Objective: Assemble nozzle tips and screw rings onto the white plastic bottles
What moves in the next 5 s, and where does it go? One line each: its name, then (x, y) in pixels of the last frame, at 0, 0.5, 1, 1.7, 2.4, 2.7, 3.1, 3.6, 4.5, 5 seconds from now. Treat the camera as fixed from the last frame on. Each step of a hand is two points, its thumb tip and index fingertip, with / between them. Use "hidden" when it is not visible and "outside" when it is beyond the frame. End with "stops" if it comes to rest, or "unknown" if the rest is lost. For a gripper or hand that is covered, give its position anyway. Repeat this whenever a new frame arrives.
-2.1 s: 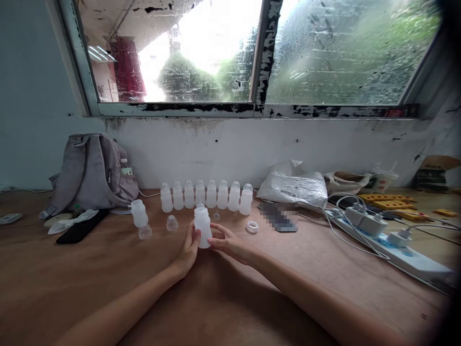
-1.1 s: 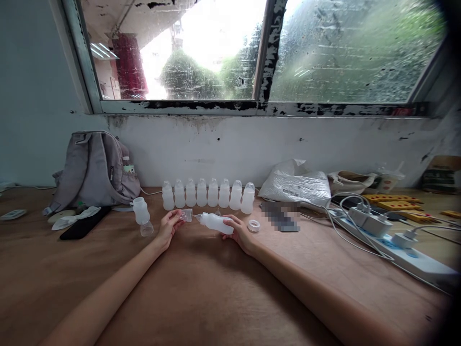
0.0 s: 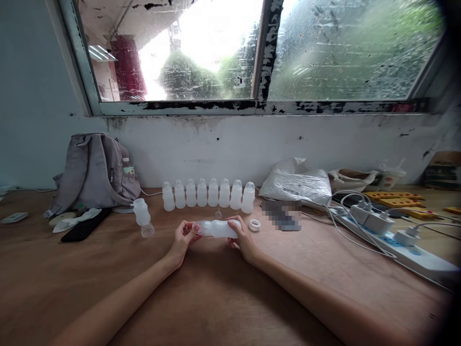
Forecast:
white plastic bottle: (222, 229) (224, 234) (215, 229) (172, 205) (157, 203) stops
clear plastic cap: (200, 228) (200, 234) (195, 219) (169, 187) (154, 188) stops
white screw ring: (254, 224) (254, 224) (254, 224) (254, 224) (254, 224) (254, 224) (254, 224) (240, 228) (210, 236) (209, 239)
clear nozzle tip: (218, 213) (218, 213) (218, 213) (218, 213) (218, 213) (218, 213) (218, 213) (217, 217) (208, 235) (209, 237)
left hand: (197, 226)/(195, 227) (202, 234)/(196, 235) (194, 218)/(193, 212) (176, 189)/(173, 184) (160, 189)/(155, 185) (160, 189)/(155, 182) (202, 204)/(201, 201) (218, 217)/(216, 216) (197, 225)/(200, 223) (200, 227)/(203, 228)
right hand: (230, 222)/(228, 224) (233, 225)/(231, 227) (219, 232)/(219, 228) (215, 235)/(215, 229) (215, 238)/(213, 237) (216, 240)/(213, 237) (220, 236)/(216, 234) (236, 224)/(233, 220) (212, 241)/(207, 227) (211, 245)/(208, 230)

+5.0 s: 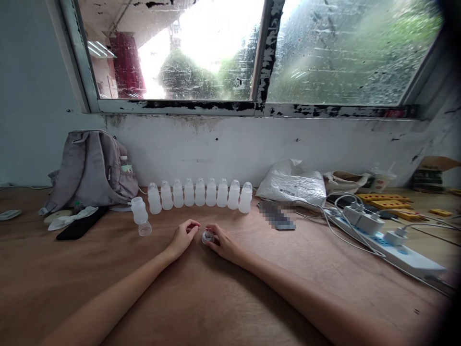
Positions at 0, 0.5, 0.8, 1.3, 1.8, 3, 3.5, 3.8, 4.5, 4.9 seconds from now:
white plastic bottle: (139, 210) (139, 210) (139, 210) (139, 210) (139, 210) (139, 210) (139, 211) (158, 198) (202, 232) (208, 236)
white screw ring: (207, 237) (209, 237) (211, 236) (213, 236) (214, 236) (218, 232) (218, 232) (219, 230) (222, 221) (219, 219)
clear nozzle tip: (207, 235) (208, 236) (211, 235) (212, 235) (212, 236) (214, 227) (215, 227) (216, 226) (223, 215) (218, 213)
left hand: (198, 226)/(201, 227) (204, 236)/(208, 236) (208, 241)/(215, 237) (211, 240)/(215, 231) (210, 250)/(218, 232) (173, 199)/(175, 193) (145, 200)/(136, 198) (164, 191)/(158, 186) (210, 229)/(206, 225) (217, 246)/(216, 232)
right hand: (209, 243)/(206, 229) (209, 244)/(206, 229) (212, 243)/(207, 227) (216, 238)/(210, 228) (218, 238)/(215, 230) (217, 228)/(216, 227) (217, 228)/(216, 228) (217, 227)/(218, 228) (222, 223)/(220, 220) (219, 221)/(215, 215)

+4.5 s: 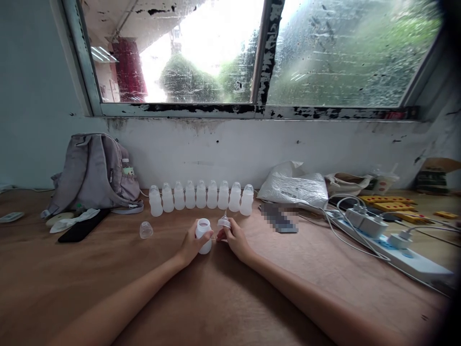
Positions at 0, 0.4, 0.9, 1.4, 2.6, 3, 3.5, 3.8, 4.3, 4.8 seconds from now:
white plastic bottle: (204, 235) (210, 239) (210, 240) (209, 241) (210, 244) stops
white screw ring: (224, 224) (221, 222) (210, 224) (210, 226) (210, 229) stops
clear nozzle tip: (225, 218) (220, 216) (211, 218) (210, 220) (211, 223) (211, 224) stops
left hand: (212, 232)/(208, 228) (219, 249)/(218, 235) (219, 249)/(221, 234) (218, 250)/(220, 243) (220, 256)/(218, 248) stops
right hand: (224, 226)/(221, 223) (221, 224)/(217, 217) (217, 231)/(209, 217) (213, 233)/(206, 220) (225, 235)/(217, 224) (223, 234)/(214, 220) (221, 237)/(210, 222) (212, 243)/(206, 226) stops

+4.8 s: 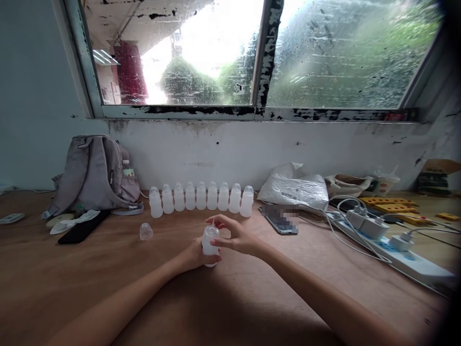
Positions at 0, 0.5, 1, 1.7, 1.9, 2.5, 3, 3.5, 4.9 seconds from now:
white plastic bottle: (210, 247) (211, 247) (210, 247) (208, 254) (208, 255) (210, 249) (217, 235) stops
clear plastic cap: (145, 232) (145, 232) (145, 232) (145, 232) (145, 232) (145, 232) hidden hidden (216, 211)
white screw ring: (211, 233) (212, 232) (212, 231) (213, 225) (213, 227) (214, 226) (217, 222) stops
clear nozzle tip: (212, 228) (213, 227) (213, 226) (215, 217) (215, 219) (216, 220) (218, 217) (216, 218) hidden
left hand: (218, 259)/(219, 251) (218, 258)/(218, 249) (218, 253)/(218, 243) (213, 255)/(220, 255) (214, 256)/(220, 256) (220, 255)/(217, 252) (180, 228)/(180, 217) unknown
right hand: (213, 241)/(207, 224) (210, 242)/(209, 229) (210, 239)/(211, 229) (219, 228)/(208, 221) (217, 229)/(208, 224) (218, 232)/(209, 219) (218, 227)/(214, 213) (214, 241)/(212, 218) (211, 245)/(211, 225)

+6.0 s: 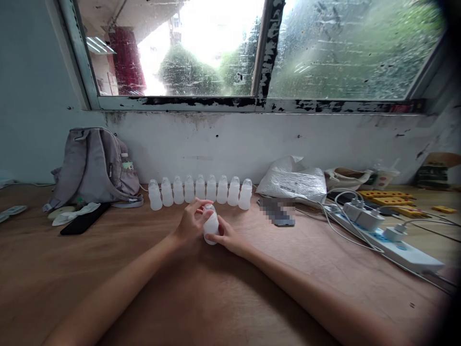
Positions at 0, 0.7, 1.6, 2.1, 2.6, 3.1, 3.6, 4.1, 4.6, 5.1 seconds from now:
white plastic bottle: (211, 227) (212, 225) (201, 224) (140, 202) (145, 203) stops
clear plastic cap: (208, 210) (213, 210) (202, 205) (134, 190) (141, 191) stops
white screw ring: (210, 216) (212, 216) (202, 211) (136, 195) (142, 195) stops
white plastic bottle: (245, 196) (245, 196) (245, 196) (245, 196) (245, 196) (245, 196) (245, 196) (248, 195) (222, 210) (221, 216)
clear plastic cap: (247, 183) (247, 183) (247, 183) (247, 183) (247, 183) (247, 183) (247, 183) (251, 184) (212, 208) (209, 217)
left hand: (213, 209)/(215, 203) (217, 217)/(212, 203) (207, 220)/(201, 209) (146, 195)/(132, 190) (154, 205)/(131, 192) (197, 225)/(201, 225) (205, 216)/(206, 216) (204, 216)/(206, 216) (215, 224)/(213, 206) (212, 214)/(212, 213)
right hand: (209, 236)/(208, 219) (209, 237)/(207, 225) (206, 248)/(205, 227) (206, 248)/(204, 231) (206, 248)/(204, 234) (206, 246)/(204, 236) (244, 201)/(253, 194) (243, 202)/(250, 198) (227, 216)/(224, 205) (224, 220)/(218, 208)

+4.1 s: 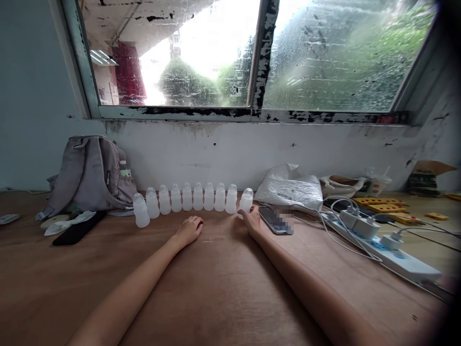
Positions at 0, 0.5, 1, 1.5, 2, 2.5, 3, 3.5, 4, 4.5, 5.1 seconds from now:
white plastic bottle: (246, 203) (220, 219) (218, 224) (224, 213) (221, 215) (213, 220) (209, 222) (212, 220) (214, 223) (214, 218) (218, 213)
clear plastic cap: (249, 192) (209, 217) (206, 225) (196, 220) (181, 221) (166, 222) (166, 222) (166, 222) (166, 222) (166, 222) hidden
left hand: (202, 225)/(204, 224) (212, 233)/(210, 214) (210, 222)/(209, 221) (196, 209)/(199, 216) (179, 229)/(181, 221) (198, 227)/(205, 213) (199, 232)/(199, 228) (198, 223)/(198, 218) (200, 220)/(201, 217) (206, 228)/(205, 213) (198, 210)/(199, 211)
right hand: (241, 210)/(247, 206) (225, 225)/(222, 213) (222, 228)/(216, 216) (227, 220)/(225, 208) (225, 221)/(224, 211) (219, 228)/(213, 215) (214, 228)/(207, 216) (216, 209)/(211, 219) (217, 216)/(211, 225) (219, 225)/(213, 213) (225, 220)/(218, 209)

